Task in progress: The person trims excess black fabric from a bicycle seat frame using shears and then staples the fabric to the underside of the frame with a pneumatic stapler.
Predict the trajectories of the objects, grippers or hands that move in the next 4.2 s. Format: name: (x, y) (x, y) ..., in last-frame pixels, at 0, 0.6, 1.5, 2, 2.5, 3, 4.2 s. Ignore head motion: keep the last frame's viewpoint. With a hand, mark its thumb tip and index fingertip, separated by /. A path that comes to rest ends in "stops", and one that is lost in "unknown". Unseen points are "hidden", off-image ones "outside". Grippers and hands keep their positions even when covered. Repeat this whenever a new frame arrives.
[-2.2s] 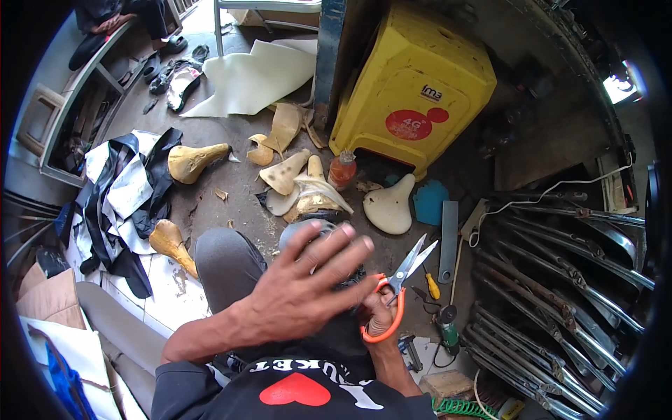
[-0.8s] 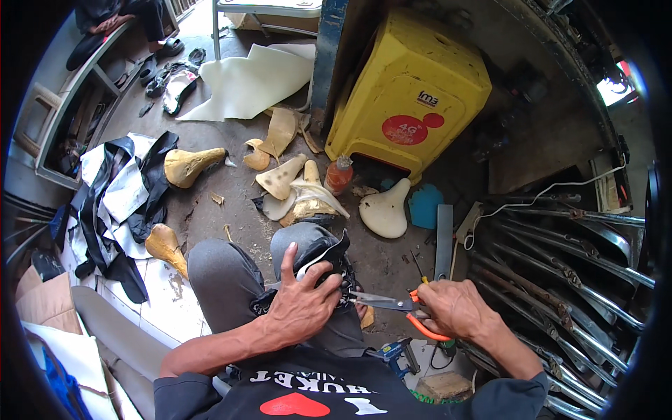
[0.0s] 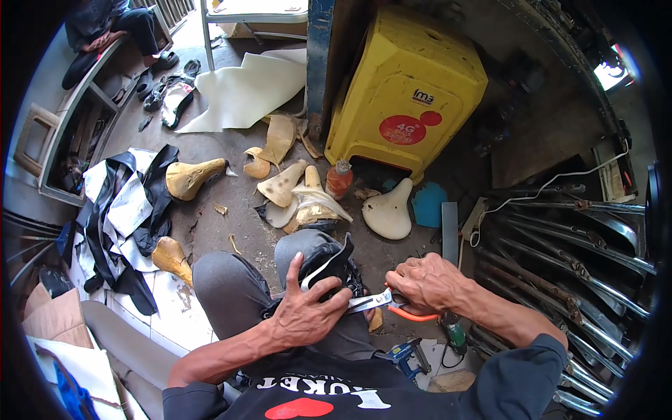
orange-handled shears: (386, 299) (386, 307) (401, 327) stops
black fabric-covered bicycle seat: (323, 289) (327, 288) (321, 291) (321, 268) (313, 266) (313, 265) (319, 266)
black fabric offcut: (330, 257) (327, 259) (241, 247) (261, 234) stops
small dark metal snips: (427, 297) (427, 297) (427, 297) (417, 294) (411, 293) (362, 274) hidden
left hand: (341, 311)/(341, 301) (332, 312)/(338, 302) (255, 269)/(220, 231) (313, 271)/(301, 233) (308, 266)/(293, 235) (317, 276)/(296, 238) (322, 278)/(301, 239)
right hand: (398, 297)/(399, 282) (395, 305)/(404, 293) (353, 294)/(359, 271) (404, 283)/(408, 274) (407, 295)/(416, 285) (365, 279)/(367, 268) (369, 269)/(376, 275)

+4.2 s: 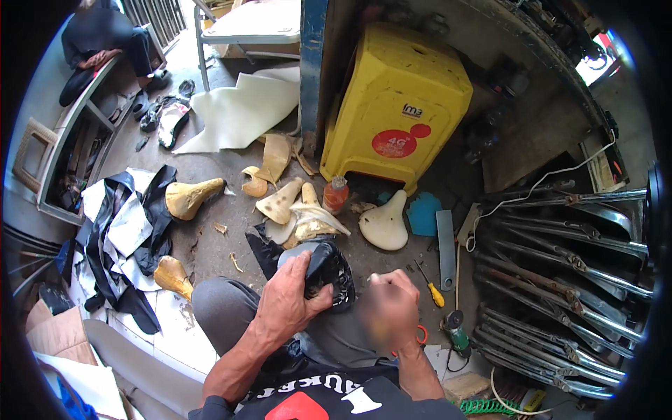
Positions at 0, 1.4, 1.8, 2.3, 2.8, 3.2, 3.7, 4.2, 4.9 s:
black fabric-covered bicycle seat: (323, 277) (321, 288) (325, 293) (328, 295) (335, 298) (333, 292) (337, 289) (334, 284) (326, 284)
blue pneumatic stapler: hidden (409, 364) (420, 342) (395, 324) (378, 314) (400, 309) (436, 324) (420, 350) (420, 350)
left hand: (327, 289)/(306, 252) (341, 324)/(352, 301) (345, 326)/(355, 303) (347, 329)/(357, 303) (344, 333)/(355, 313) (342, 335)/(355, 319) (346, 331)/(358, 319) (332, 330)/(341, 322) (356, 306)/(368, 289)
right hand: (372, 279)/(378, 284) (403, 374)/(419, 363) (420, 353)/(422, 354) (414, 341)/(408, 309) (413, 331)/(400, 304) (420, 335)/(415, 313) (431, 342)/(432, 337) (400, 308)/(401, 299) (403, 333)/(414, 325)

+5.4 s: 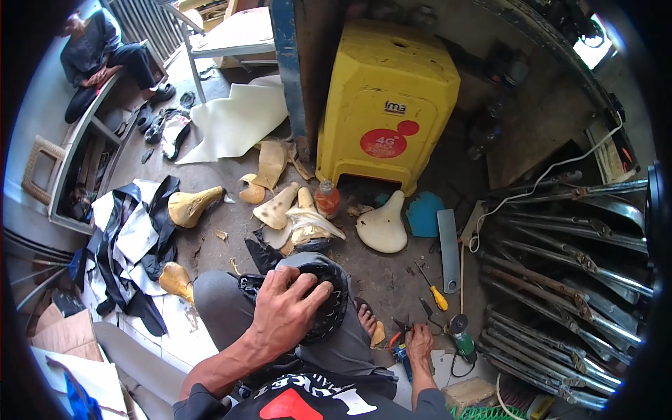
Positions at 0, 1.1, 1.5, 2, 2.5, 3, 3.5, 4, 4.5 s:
orange-handled shears: (402, 335) (356, 346) (351, 343) (352, 344) (351, 347) (345, 342) (346, 339) (343, 339) (338, 341)
black fabric-covered bicycle seat: (304, 297) (295, 288) (294, 287) (293, 284) (294, 286) (293, 287) (292, 286) (291, 286) (285, 288)
left hand: (314, 303)/(328, 287) (314, 300)/(328, 290) (315, 297)/(328, 287) (319, 298)/(323, 285) (320, 295)/(328, 279) (322, 297)/(330, 283) (315, 293)/(328, 282) (314, 294)/(322, 285) (312, 295)/(314, 285)
right hand: (410, 332)/(413, 326) (363, 361)/(345, 353) (357, 362)/(335, 348) (365, 362)/(337, 353) (363, 359)/(336, 358) (349, 364)/(334, 347) (359, 358)/(331, 342) (337, 365)/(330, 339) (339, 362)/(326, 342)

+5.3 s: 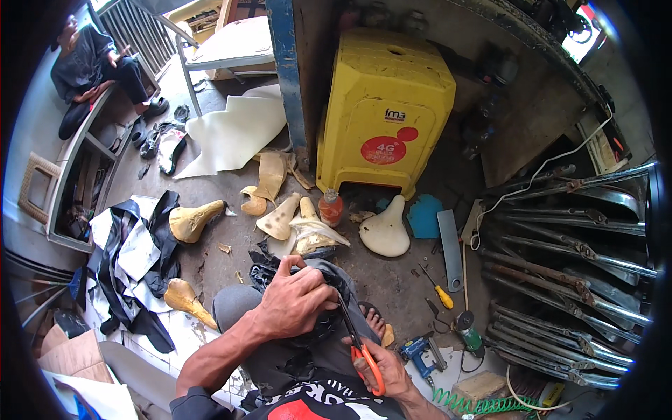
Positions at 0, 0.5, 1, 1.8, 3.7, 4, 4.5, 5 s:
orange-handled shears: (357, 342) (367, 339) (371, 334) (376, 333) (384, 342) (386, 333) (390, 336) (393, 330)
left hand: (330, 307)/(332, 299) (326, 307)/(335, 301) (325, 309)/(338, 300) (345, 332)/(337, 302) (332, 321)/(346, 309) (334, 321)/(343, 312) (337, 324)/(345, 318) (345, 332)/(349, 328)
right hand: (350, 363)/(346, 341) (362, 359)/(357, 337) (358, 352)/(359, 332) (362, 339)/(365, 334) (370, 353)/(379, 345) (369, 338)/(380, 333) (377, 346)/(385, 339) (375, 340)/(388, 336)

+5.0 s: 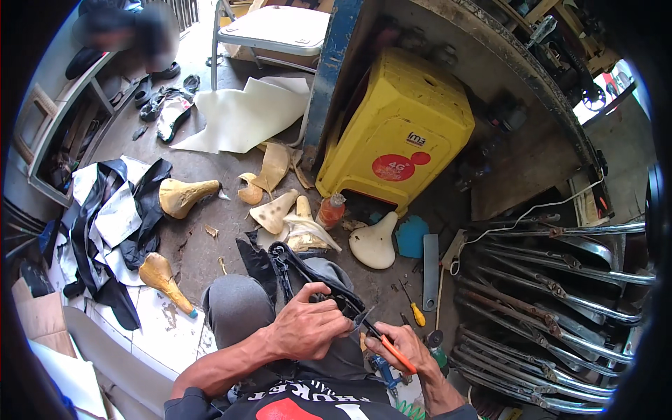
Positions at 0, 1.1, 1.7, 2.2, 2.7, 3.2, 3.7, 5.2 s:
orange-handled shears: (381, 337) (369, 312) (372, 295) (346, 366) (343, 357) (345, 365) (344, 364) (343, 349)
left hand: (339, 334)/(346, 330) (313, 269)/(311, 247) (326, 319)/(336, 312) (325, 312)/(337, 303) (324, 315)/(338, 307) (333, 317)/(339, 310) (325, 315)/(329, 309) (333, 333)/(335, 324)
right hand: (365, 344)/(374, 342) (343, 323)/(354, 305) (348, 309)/(361, 287) (342, 371)/(332, 370) (343, 358)/(328, 367) (351, 363)/(331, 380) (352, 363)/(330, 377) (343, 353)/(335, 363)

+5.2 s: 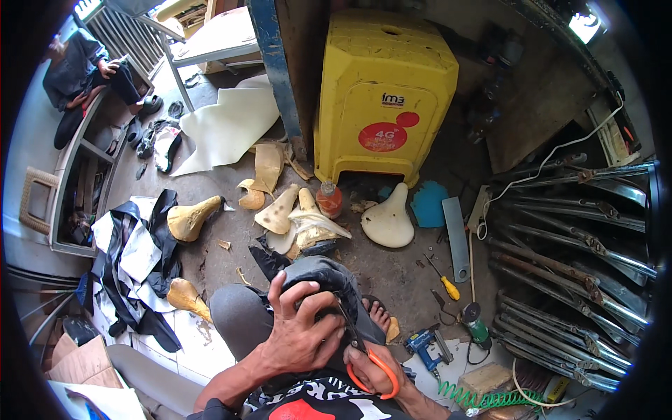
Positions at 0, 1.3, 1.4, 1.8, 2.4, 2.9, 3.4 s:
orange-handled shears: (359, 345) (445, 335) stops
black fabric-covered bicycle seat: (315, 294) (333, 283) (319, 287) (309, 275) (336, 271) (339, 269) (333, 283)
left hand: (337, 335)/(336, 325) (285, 286)/(262, 230) (296, 273)/(276, 227) (265, 245)/(272, 224) (321, 246)/(322, 226) (327, 236)/(331, 225) (309, 261)/(309, 227)
right hand: (352, 353)/(349, 362) (445, 228)/(405, 283) (391, 254)/(362, 270) (331, 273)/(343, 249) (352, 267)/(365, 260) (350, 260)/(366, 272) (355, 262)/(359, 271)

